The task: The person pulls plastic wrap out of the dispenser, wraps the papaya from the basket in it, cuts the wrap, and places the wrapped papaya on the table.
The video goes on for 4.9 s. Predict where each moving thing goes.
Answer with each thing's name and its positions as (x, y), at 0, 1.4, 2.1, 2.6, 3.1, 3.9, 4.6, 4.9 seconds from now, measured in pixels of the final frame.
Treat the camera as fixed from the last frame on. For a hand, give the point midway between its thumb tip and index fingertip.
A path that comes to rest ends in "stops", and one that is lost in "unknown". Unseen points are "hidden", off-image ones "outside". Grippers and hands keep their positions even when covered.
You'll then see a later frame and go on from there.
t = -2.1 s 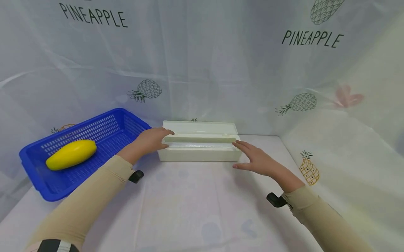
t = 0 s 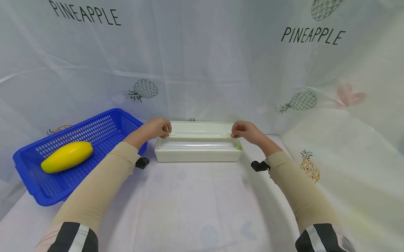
clear plastic wrap: (199, 140) (201, 131) (200, 123) (201, 117) (201, 113) (202, 117) (202, 137) (201, 149)
left hand: (168, 135) (169, 121) (165, 106) (164, 94) (162, 86) (158, 97) (147, 129) (144, 159)
right hand: (235, 133) (236, 121) (240, 105) (244, 94) (247, 85) (259, 92) (270, 131) (273, 150)

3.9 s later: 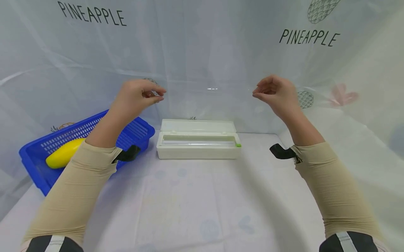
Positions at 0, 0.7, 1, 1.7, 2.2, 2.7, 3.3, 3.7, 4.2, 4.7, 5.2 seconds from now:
yellow papaya: (65, 153) (65, 153) (65, 153) (65, 153) (65, 153) (65, 153) (65, 153) (65, 153) (65, 153) (65, 153) (76, 149)
clear plastic wrap: (204, 114) (204, 133) (203, 144) (201, 171) (199, 179) (199, 180) (198, 181) stops
left hand: (162, 95) (152, 125) (149, 153) (148, 213) (150, 227) (153, 224) (151, 209) (135, 163) (109, 136) (88, 144) (78, 150)
right hand: (258, 90) (269, 127) (272, 145) (261, 197) (253, 212) (247, 213) (242, 199) (229, 170) (204, 168) (191, 173) (188, 176)

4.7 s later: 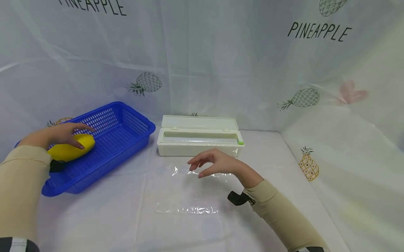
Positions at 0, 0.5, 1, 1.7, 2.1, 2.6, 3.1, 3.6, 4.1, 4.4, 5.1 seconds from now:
yellow papaya: (71, 148) (73, 147) (81, 136) (137, 136) (168, 150) (188, 149) (198, 161) (201, 168) (201, 169) (201, 169) (202, 175)
left hand: (86, 140) (76, 146) (86, 133) (138, 130) (167, 146) (180, 144) (183, 159) (188, 166) (188, 167) (188, 168) (181, 169)
right hand: (194, 173) (190, 176) (192, 167) (189, 167) (188, 172) (203, 164) (217, 163) (219, 168) stops

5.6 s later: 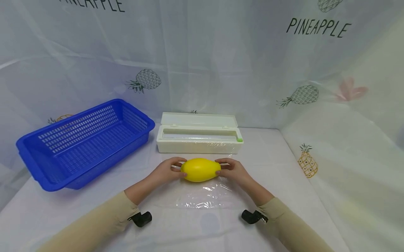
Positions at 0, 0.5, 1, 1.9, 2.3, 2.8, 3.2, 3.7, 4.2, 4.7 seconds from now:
yellow papaya: (200, 170) (200, 166) (200, 164) (200, 164) (200, 164) (200, 164) (200, 164) (200, 164) (199, 161) (200, 158)
clear plastic wrap: (198, 182) (198, 182) (198, 182) (198, 182) (199, 178) (199, 176) (201, 171) (200, 163) (200, 158) (199, 156)
left hand: (187, 169) (187, 163) (178, 164) (156, 209) (155, 209) (154, 203) (156, 188) (158, 166) (164, 152) (169, 150)
right hand: (217, 168) (217, 166) (225, 169) (241, 211) (242, 212) (245, 206) (248, 191) (248, 170) (241, 159) (235, 154)

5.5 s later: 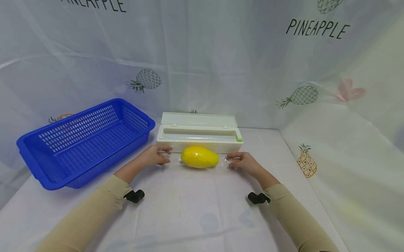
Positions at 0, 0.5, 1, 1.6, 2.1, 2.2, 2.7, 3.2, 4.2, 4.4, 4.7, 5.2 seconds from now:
left hand: (170, 156) (171, 154) (183, 154) (196, 158) (194, 158) (194, 158) (192, 158) (193, 157) (197, 156) (195, 153) stops
right hand: (230, 162) (229, 157) (212, 156) (202, 158) (203, 153) (206, 153) (206, 160) (199, 157) (207, 157) stops

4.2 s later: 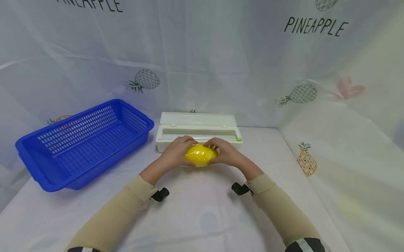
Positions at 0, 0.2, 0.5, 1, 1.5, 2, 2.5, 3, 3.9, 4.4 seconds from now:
left hand: (196, 155) (195, 153) (194, 152) (193, 155) (193, 156) (192, 155) (192, 155) (187, 156) (192, 157) (191, 157)

